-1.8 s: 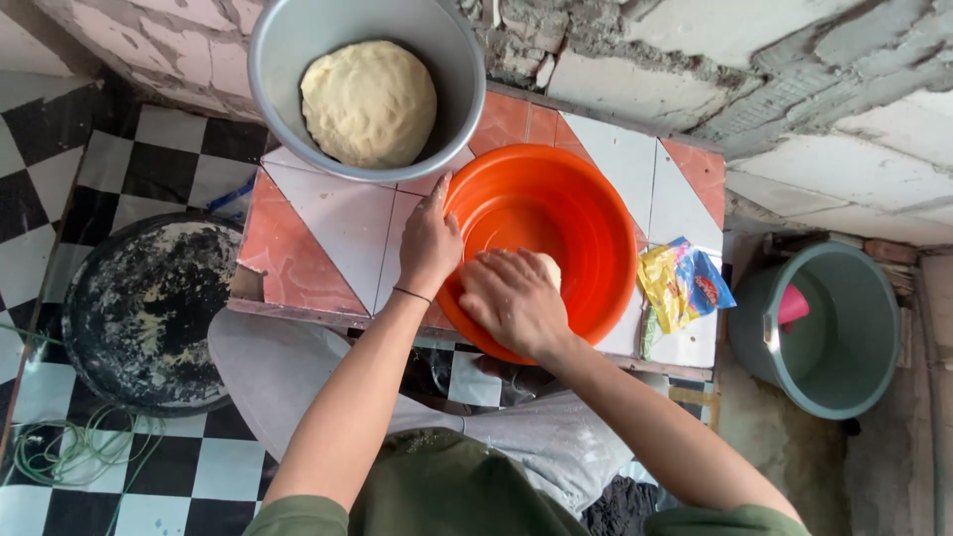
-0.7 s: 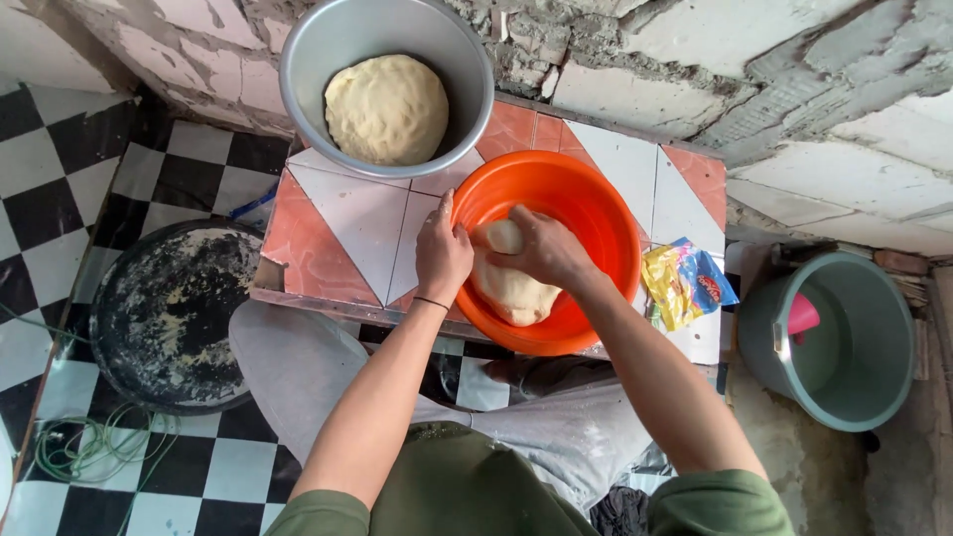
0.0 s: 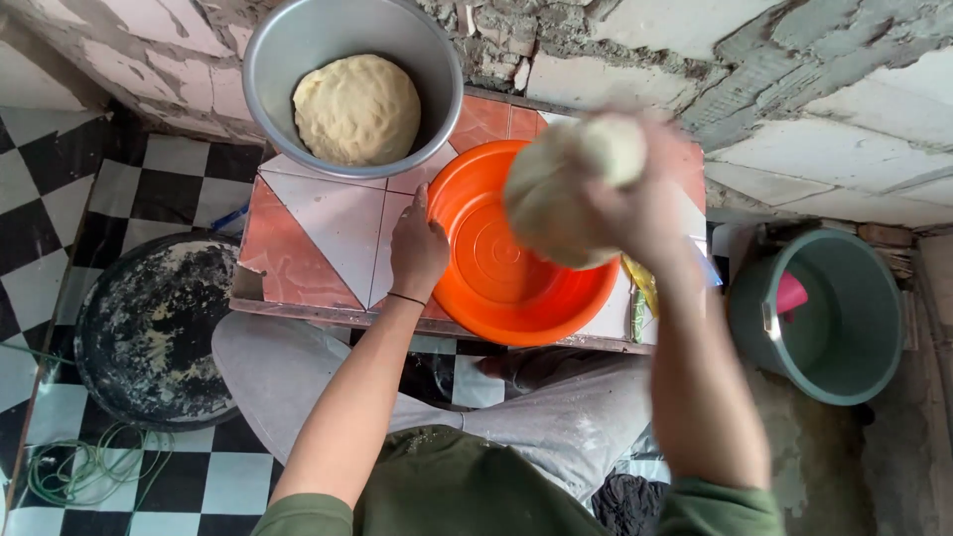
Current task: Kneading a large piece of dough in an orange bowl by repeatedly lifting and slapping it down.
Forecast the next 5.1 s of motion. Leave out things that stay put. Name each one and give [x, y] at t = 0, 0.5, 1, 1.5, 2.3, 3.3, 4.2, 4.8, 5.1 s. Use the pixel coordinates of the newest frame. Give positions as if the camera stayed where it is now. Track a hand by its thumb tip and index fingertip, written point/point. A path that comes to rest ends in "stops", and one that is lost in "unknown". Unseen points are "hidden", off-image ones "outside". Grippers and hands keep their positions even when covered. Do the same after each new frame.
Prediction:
large smooth lump of dough: [573, 194] [507, 238] [522, 243] [526, 237] [494, 243] [506, 247] [515, 243] [507, 253] [517, 243]
left hand: [432, 222]/[423, 186] [434, 218]/[423, 184] [438, 219]/[427, 185] [434, 217]/[423, 185] [430, 223]/[414, 191] [551, 272]/[562, 229] [526, 231]/[530, 203] [495, 285]/[487, 247] [478, 304]/[511, 255]
right hand: [586, 193]/[592, 153] [489, 189]/[496, 160] [501, 234]/[513, 184] [512, 216]/[518, 182] [489, 276]/[491, 223] [589, 265]/[627, 227] [521, 214]/[526, 186] [504, 172]/[516, 205] [538, 234]/[542, 204]

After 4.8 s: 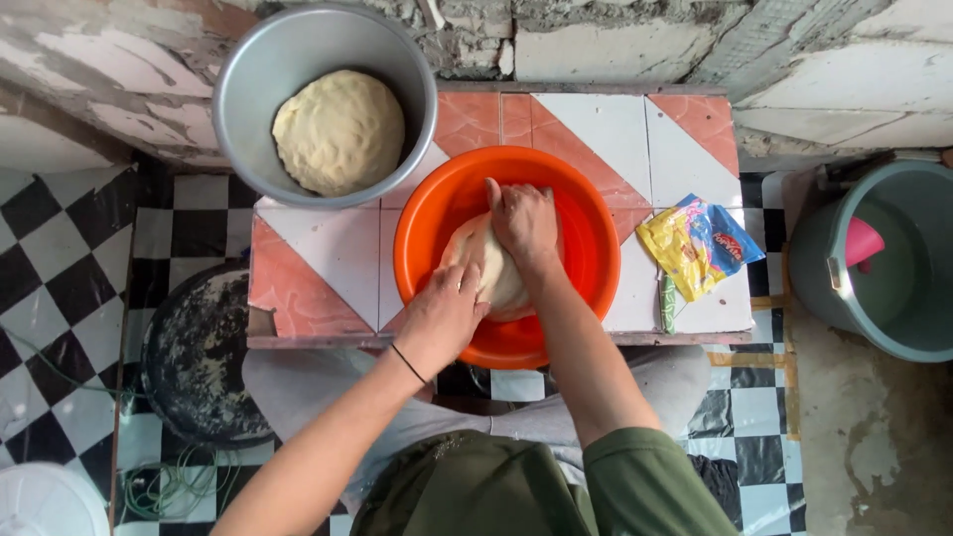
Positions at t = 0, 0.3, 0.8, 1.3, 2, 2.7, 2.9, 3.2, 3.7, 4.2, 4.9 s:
large smooth lump of dough: [494, 264] [500, 255] [502, 242] [492, 238] [632, 141] [503, 257] [507, 243] [507, 215] [488, 247] [482, 265] [465, 282]
orange plastic bowl: [506, 256] [506, 256] [506, 256] [498, 253] [498, 245] [502, 245] [500, 245] [498, 226] [486, 235] [485, 267] [491, 268]
left hand: [483, 301]/[471, 261] [466, 324]/[495, 270] [490, 276]/[501, 229] [411, 270]/[384, 214] [408, 265]/[385, 203] [415, 253]/[392, 197] [414, 251]/[390, 194] [415, 248]/[387, 195] [415, 271]/[379, 238] [406, 272]/[372, 247] [404, 278]/[379, 249]
right hand: [481, 178]/[503, 209] [522, 244]/[523, 210] [516, 301]/[522, 236] [487, 293]/[467, 221] [722, 111]/[721, 33] [486, 257]/[500, 190] [462, 258]/[468, 194] [471, 193]/[484, 154] [509, 241]/[535, 193] [492, 240]/[512, 185] [461, 267]/[470, 220]

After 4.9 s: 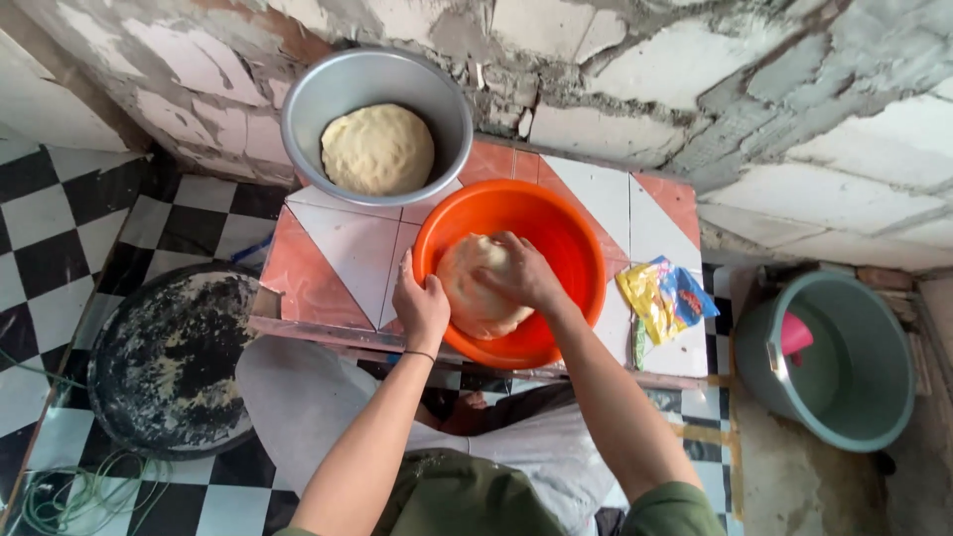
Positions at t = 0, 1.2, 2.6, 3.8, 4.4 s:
large smooth lump of dough: [484, 284] [492, 262] [612, 186] [504, 252] [500, 243]
orange plastic bowl: [509, 274] [504, 256] [511, 262] [513, 252] [507, 254]
right hand: [479, 273]/[491, 236] [496, 269]/[504, 244] [642, 180]/[679, 129] [498, 203]/[505, 211] [496, 265]/[483, 218]

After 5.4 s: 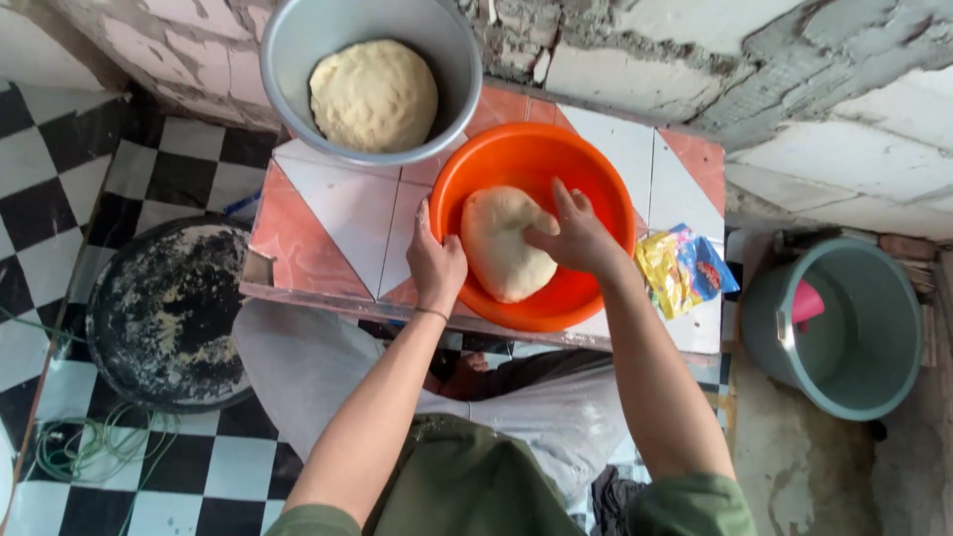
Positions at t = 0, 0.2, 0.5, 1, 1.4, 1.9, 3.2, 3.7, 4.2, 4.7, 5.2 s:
large smooth lump of dough: [508, 243] [513, 245] [526, 229] [528, 231] [553, 202] [801, 128] [528, 218] [516, 241] [514, 259] [739, 122] [524, 233]
left hand: [449, 237]/[429, 199] [449, 241]/[429, 204] [452, 251]/[427, 212] [458, 254]/[429, 221] [453, 247]/[426, 216] [454, 253]/[432, 216] [449, 231]/[430, 201] [453, 230]/[434, 196] stops
right hand: [529, 231]/[547, 181] [473, 231]/[499, 188] [513, 201]/[521, 170] [482, 249]/[513, 181] [563, 191]/[574, 152] [937, 89]/outside [520, 180]/[539, 168] [501, 222]/[526, 186] [517, 251]/[527, 206] [768, 150]/[839, 105] [544, 193]/[575, 185]

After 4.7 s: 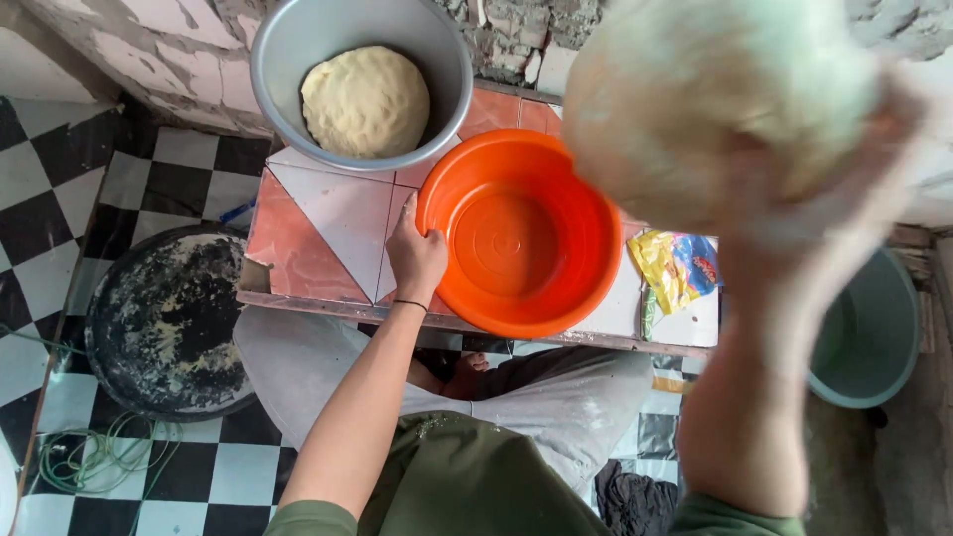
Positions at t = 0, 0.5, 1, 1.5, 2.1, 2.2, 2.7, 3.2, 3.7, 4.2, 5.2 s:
large smooth lump of dough: [715, 104] [512, 226] [500, 268] [758, 129] [488, 252] [489, 239] [517, 216] [520, 229] [584, 182] [490, 218] [517, 248]
orange plastic bowl: [518, 234] [519, 233] [513, 229] [519, 229] [515, 237] [517, 230] [511, 237] [514, 246] [514, 238] [515, 219] [536, 243]
left hand: [428, 233]/[413, 191] [431, 226]/[418, 189] [425, 230]/[410, 189] [424, 235]/[411, 187] [426, 227]/[414, 184] [427, 226]/[413, 187] [428, 228]/[411, 192] [432, 236]/[417, 197] [431, 237]/[415, 197] [434, 234]/[412, 196] [565, 272]/[560, 264]
right hand: [744, 131]/[812, 83] [530, 186]/[562, 177] [503, 295]/[505, 242] [859, 123]/[890, 81] [493, 248]/[503, 188] [475, 283]/[468, 217] [521, 188]/[534, 167] [481, 221]/[493, 175] [650, 159]/[678, 114] [522, 225]/[525, 205] [604, 273]/[626, 224]

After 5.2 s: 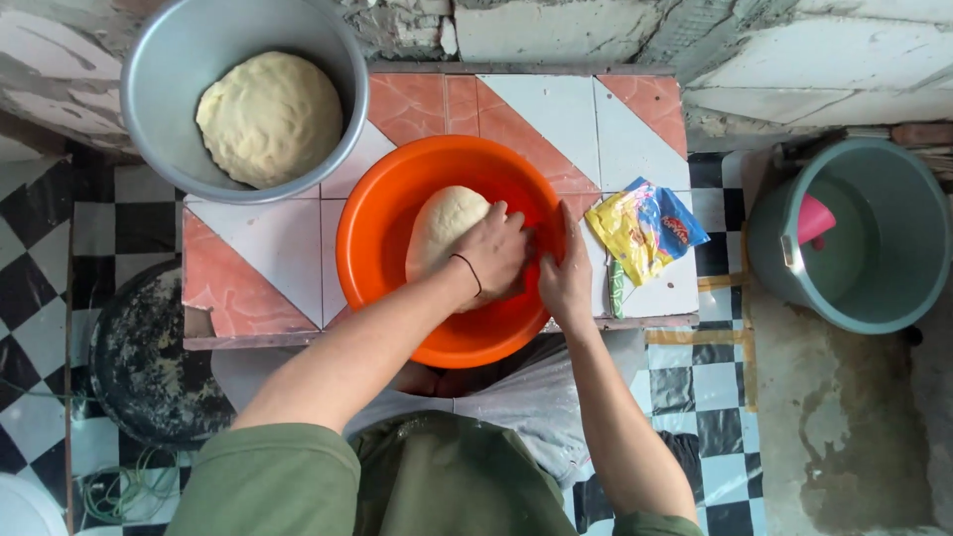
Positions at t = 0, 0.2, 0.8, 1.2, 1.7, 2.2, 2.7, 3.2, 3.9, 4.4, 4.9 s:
large smooth lump of dough: [456, 247] [455, 243] [447, 259] [449, 245] [455, 248] [453, 248] [444, 250] [418, 279] [445, 275] [416, 268] [419, 282]
orange plastic bowl: [453, 250] [453, 249] [397, 283] stops
left hand: [511, 264]/[508, 254] [515, 257]/[511, 250] [484, 321]/[459, 269] [475, 331]/[451, 286] [457, 198]/[427, 177] [454, 187]/[425, 195] [427, 178]/[425, 211] [408, 196]/[440, 216] [455, 283]/[441, 209] [444, 240]/[429, 216] [423, 288]/[396, 243]
right hand: [550, 260]/[565, 203] [550, 260]/[567, 206] [402, 213]/[417, 211] [403, 170]/[428, 182] [467, 196]/[492, 177] [469, 203]/[493, 201] [471, 179]/[479, 200] [435, 198]/[436, 178] [428, 236]/[444, 247] [442, 274]/[439, 201] [429, 293]/[446, 243]

